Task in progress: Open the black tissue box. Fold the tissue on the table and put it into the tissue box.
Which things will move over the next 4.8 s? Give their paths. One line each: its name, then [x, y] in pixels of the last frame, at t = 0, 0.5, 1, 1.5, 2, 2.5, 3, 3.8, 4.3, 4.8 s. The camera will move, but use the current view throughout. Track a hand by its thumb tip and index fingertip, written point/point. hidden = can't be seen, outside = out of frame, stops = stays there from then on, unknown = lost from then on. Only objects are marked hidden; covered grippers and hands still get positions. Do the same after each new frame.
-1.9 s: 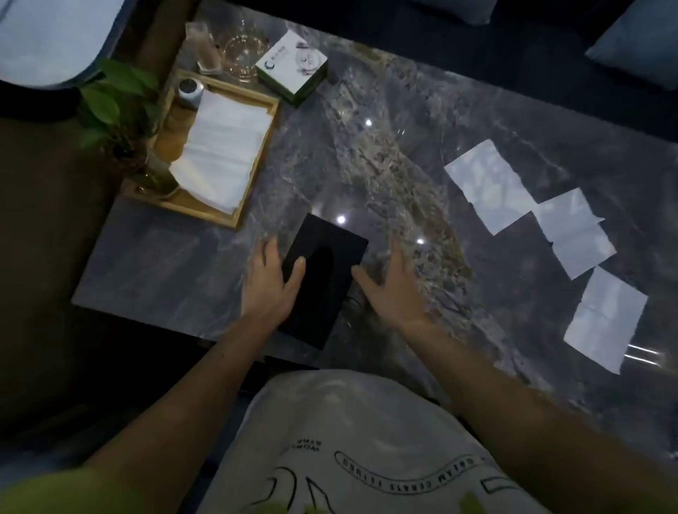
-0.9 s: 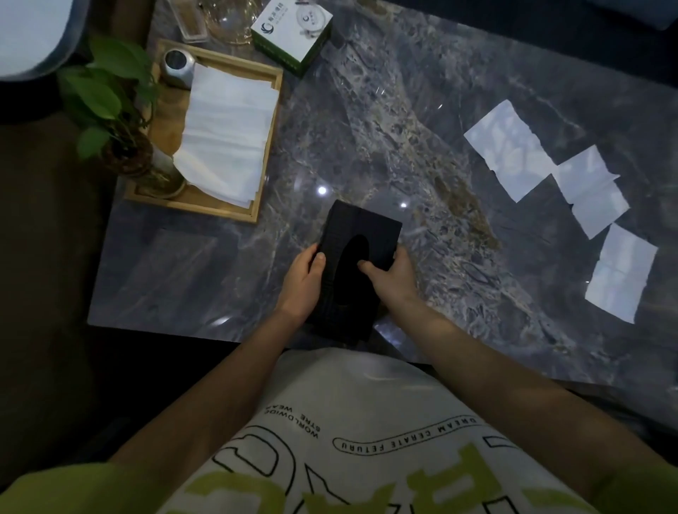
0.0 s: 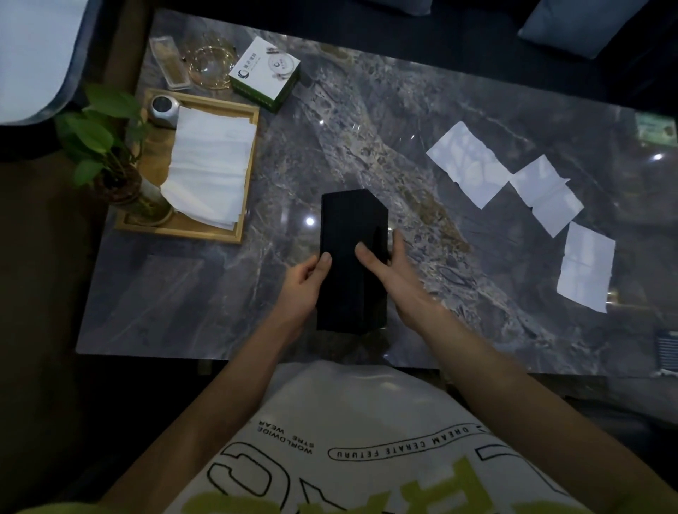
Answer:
black tissue box: [354, 262] [381, 271] [437, 276] [470, 277] [475, 270] [446, 270] [437, 270] [434, 271] [433, 278] [433, 278]
left hand: [331, 258]/[344, 259] [372, 270]/[356, 252] [441, 280]/[420, 258] [479, 282]/[450, 258] [439, 266]/[458, 271] [429, 263]/[431, 265] [416, 275]/[401, 233] [447, 280]/[432, 247] [446, 281]/[431, 248] [465, 232]/[443, 203]
right hand: [355, 250]/[374, 230] [391, 267]/[387, 251] [455, 272]/[432, 263] [497, 272]/[464, 261] [511, 254]/[486, 264] [490, 272]/[487, 251] [497, 281]/[488, 254] [490, 284]/[498, 250] [491, 283]/[499, 249] [511, 242]/[515, 220]

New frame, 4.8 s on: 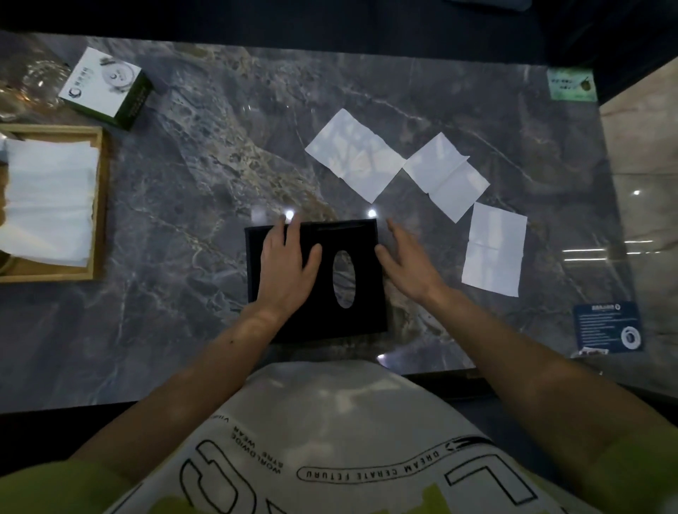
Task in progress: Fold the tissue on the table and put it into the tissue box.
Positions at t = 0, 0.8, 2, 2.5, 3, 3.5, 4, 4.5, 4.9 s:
white tissue sheet: [354, 155] [354, 155] [356, 153] [338, 188] [337, 247] [361, 261] [384, 274] [368, 277] [351, 264]
left hand: [318, 242]/[295, 211] [348, 163]/[328, 165] [331, 173]/[324, 172] [314, 201]/[304, 187] [303, 249]/[300, 236] [322, 278]/[318, 262] [335, 289]/[346, 291] [303, 267]/[335, 272] [295, 255]/[325, 259]
right hand: [378, 244]/[388, 217] [374, 140]/[377, 124] [373, 139]/[376, 143] [364, 170]/[361, 174] [364, 240]/[364, 231] [393, 268]/[389, 258] [415, 263]/[402, 262] [416, 252]/[393, 261] [398, 223]/[373, 244]

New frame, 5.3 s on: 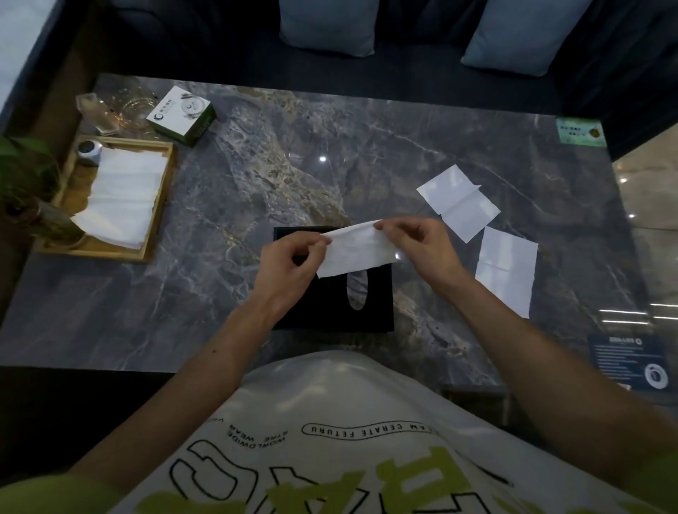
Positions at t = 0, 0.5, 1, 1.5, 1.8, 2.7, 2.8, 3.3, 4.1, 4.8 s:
white tissue sheet: [355, 250] [357, 274] [359, 284] [366, 288] [360, 276] [360, 272] [359, 273] [360, 279] [357, 271] [357, 271]
left hand: [319, 242]/[330, 242] [345, 261]/[349, 257] [338, 282]/[339, 279] [343, 285]/[347, 279] [349, 292]/[350, 285] [353, 296]/[356, 281] [348, 299]/[352, 285] [349, 312]/[354, 281] [376, 267]/[384, 249] [467, 230]/[450, 214]
right hand: [385, 224]/[375, 230] [370, 256]/[366, 227] [371, 279]/[369, 269] [380, 279]/[380, 266] [370, 279]/[368, 253] [370, 297]/[362, 270] [370, 299]/[361, 273] [375, 312]/[363, 288] [392, 290]/[390, 265] [483, 222]/[482, 201]

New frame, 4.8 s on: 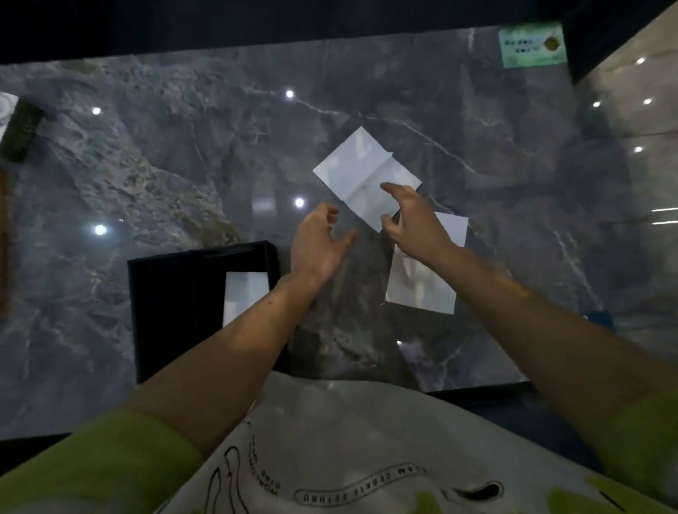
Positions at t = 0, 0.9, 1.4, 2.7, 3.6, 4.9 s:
white tissue sheet: [366, 177] [363, 174] [364, 190] [217, 310] [245, 314] [242, 291]
left hand: [358, 230]/[339, 209] [357, 189]/[351, 183] [356, 197]/[347, 190] [199, 312]/[203, 307] [224, 328]/[233, 315] [246, 336]/[248, 304]
right hand: [383, 213]/[383, 183] [392, 160]/[383, 160] [379, 165]/[375, 165] [237, 312]/[236, 307] [257, 311]/[249, 297] [242, 324]/[245, 305]

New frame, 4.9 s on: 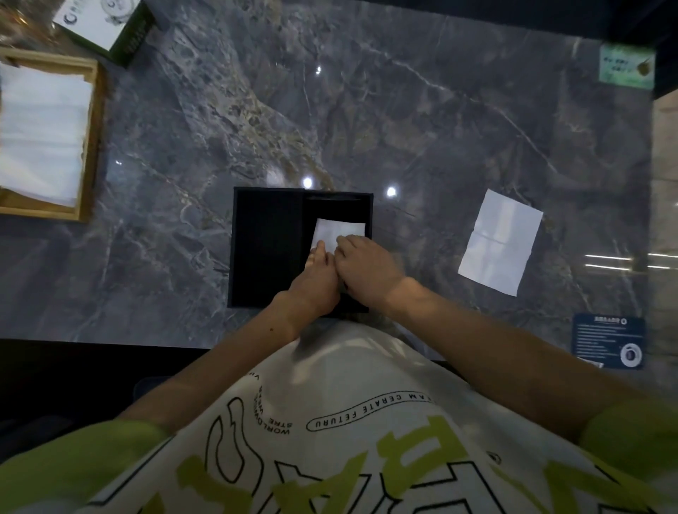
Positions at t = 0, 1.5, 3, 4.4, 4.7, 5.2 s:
white tissue sheet: [337, 238] [335, 267] stops
white tissue sheet: [501, 242] [501, 242] [500, 250] [349, 228] [343, 230] [339, 240]
left hand: [331, 282]/[331, 253] [466, 247]/[454, 228] [480, 254]/[466, 237] [312, 216]/[318, 206] [305, 220]/[310, 213] [304, 224]/[309, 220]
right hand: [342, 267]/[340, 251] [503, 263]/[513, 243] [521, 254]/[525, 258] [375, 217]/[377, 202] [367, 224]/[373, 205] [371, 231]/[371, 224]

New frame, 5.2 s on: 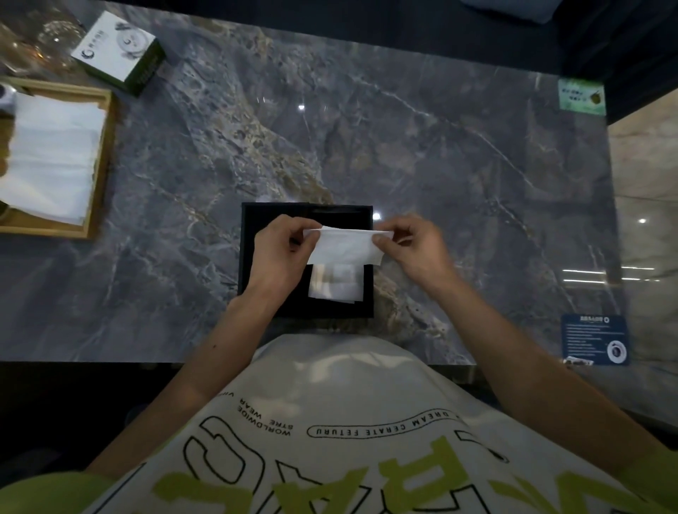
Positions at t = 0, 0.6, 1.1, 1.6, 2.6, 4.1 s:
white tissue sheet: [346, 246] [351, 266] [348, 267] [348, 269] [339, 260] [339, 252]
left hand: [314, 231]/[318, 228] [337, 264]/[338, 251] [324, 265]/[324, 261] [323, 265]/[329, 259] [328, 284]/[329, 281] [330, 289]/[327, 279]
right hand: [375, 237]/[375, 230] [356, 239]/[352, 237] [363, 261]/[359, 248] [363, 259]/[360, 246] [356, 260]/[346, 232] [341, 287]/[341, 266]

